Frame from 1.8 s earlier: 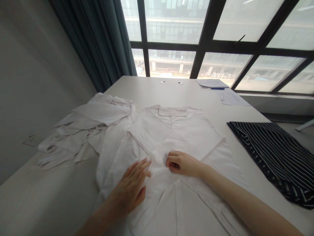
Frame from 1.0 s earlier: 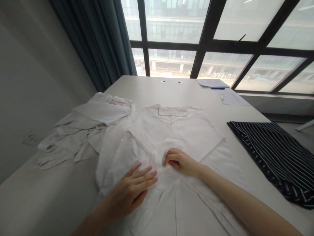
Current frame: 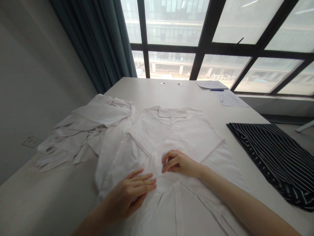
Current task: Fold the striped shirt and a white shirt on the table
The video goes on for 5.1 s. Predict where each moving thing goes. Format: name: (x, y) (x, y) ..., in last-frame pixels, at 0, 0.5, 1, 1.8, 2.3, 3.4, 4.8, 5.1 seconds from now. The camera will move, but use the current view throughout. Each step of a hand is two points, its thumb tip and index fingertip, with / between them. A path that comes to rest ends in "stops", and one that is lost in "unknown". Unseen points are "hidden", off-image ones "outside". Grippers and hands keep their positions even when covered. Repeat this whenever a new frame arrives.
white shirt: (174, 176) (174, 176) (175, 177) (174, 174) (173, 172) (173, 176) (171, 166) (172, 162)
left hand: (144, 192)/(158, 190) (143, 186)/(156, 180) (144, 187)/(157, 181) (145, 208)/(159, 193) (146, 209)/(159, 194) (133, 146)/(135, 136) (146, 109)/(146, 110) (143, 94)/(141, 94)
right hand: (166, 172)/(163, 174) (166, 166)/(162, 172) (166, 171)/(164, 173) (183, 136)/(180, 128) (196, 119)/(197, 114) (217, 141)/(213, 134) (199, 108)/(200, 110) (211, 97)/(212, 97)

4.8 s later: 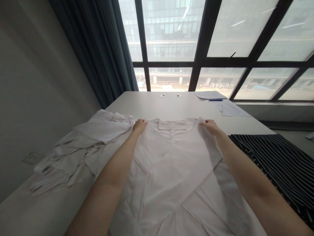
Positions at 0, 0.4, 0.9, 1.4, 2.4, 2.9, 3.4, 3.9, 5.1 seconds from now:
white shirt: (173, 185) (173, 181) (179, 210) (179, 222) (176, 199) (176, 203) (176, 202) (177, 202) (177, 205)
left hand: (146, 123)/(146, 123) (142, 109)/(141, 109) (102, 207)/(103, 209) (102, 185)/(113, 174) (141, 160)/(144, 155) (145, 200)/(156, 195) (113, 225)/(126, 213) (116, 210)/(117, 193) (106, 234)/(112, 213)
right hand: (199, 120)/(200, 122) (209, 110)/(210, 110) (289, 222)/(270, 211) (258, 186)/(248, 178) (218, 156)/(214, 151) (220, 199)/(207, 194) (247, 219)/(241, 210) (254, 211)/(249, 195) (256, 234)/outside

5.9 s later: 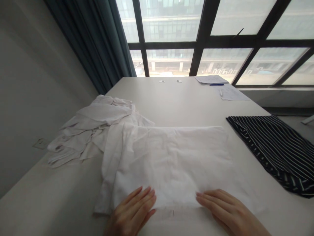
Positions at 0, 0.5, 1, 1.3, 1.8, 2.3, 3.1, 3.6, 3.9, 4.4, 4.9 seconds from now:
white shirt: (176, 169) (175, 170) (175, 171) (176, 171) (177, 171) (176, 171) (177, 170) (177, 170) (185, 166) stops
left hand: (150, 209)/(157, 201) (142, 220)/(154, 210) (138, 202)/(143, 204) (130, 133)/(132, 129) (133, 123)/(133, 125) (156, 140)/(159, 132) (133, 132)/(133, 125) (132, 125)/(132, 126) (138, 125)/(137, 126) (165, 136)/(167, 129) (151, 139)/(151, 130)
right hand: (210, 215)/(194, 200) outside/(194, 208) unknown

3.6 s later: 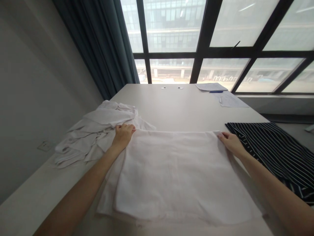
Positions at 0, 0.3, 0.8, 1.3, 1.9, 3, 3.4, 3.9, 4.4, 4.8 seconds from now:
white shirt: (178, 174) (185, 171) stops
left hand: (135, 129)/(135, 130) (141, 129)/(140, 130) (166, 141)/(168, 133) (152, 143)/(153, 134) (135, 169)/(134, 162) (137, 188)/(139, 182) (138, 172)/(139, 168) (140, 158)/(139, 150) (140, 143)/(136, 139) (134, 140)/(131, 135)
right hand: (218, 134)/(218, 135) (224, 133)/(223, 133) (193, 140)/(190, 133) (215, 141)/(214, 132) (241, 171)/(242, 163) unknown

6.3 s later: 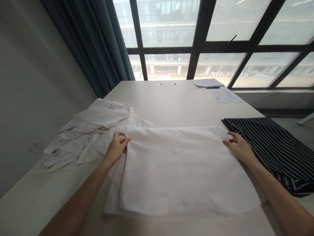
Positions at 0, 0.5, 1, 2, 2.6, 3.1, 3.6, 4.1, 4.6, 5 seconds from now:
left hand: (129, 139)/(125, 135) (158, 145)/(161, 137) (145, 142)/(143, 131) (149, 140)/(148, 130) (149, 192)/(157, 171) (157, 211)/(167, 201) (157, 219)/(168, 213) (158, 215)/(169, 215) (149, 226)/(163, 190) (127, 162)/(128, 157)
right hand: (223, 140)/(227, 134) (201, 142)/(198, 133) (207, 146)/(206, 136) (210, 137)/(210, 128) (203, 189)/(193, 169) (200, 207)/(188, 196) (201, 215)/(193, 212) (197, 203)/(188, 196) (212, 228)/(194, 197) (231, 159)/(230, 153)

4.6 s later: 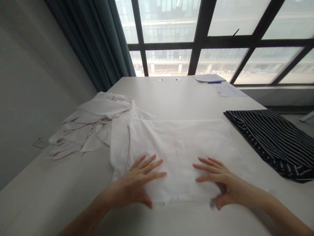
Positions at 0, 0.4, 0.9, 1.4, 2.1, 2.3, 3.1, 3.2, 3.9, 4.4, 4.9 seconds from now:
left hand: (153, 208)/(165, 176) (130, 150)/(130, 145) (133, 149)/(128, 143) (133, 152)/(125, 148) (134, 167)/(130, 167) (133, 166)/(131, 166) (148, 172)/(156, 157) (148, 172)/(155, 157) (148, 170)/(155, 156) (147, 169)/(155, 156) (134, 152)/(141, 146)
right hand: (214, 209)/(197, 182) (233, 147)/(232, 142) unknown

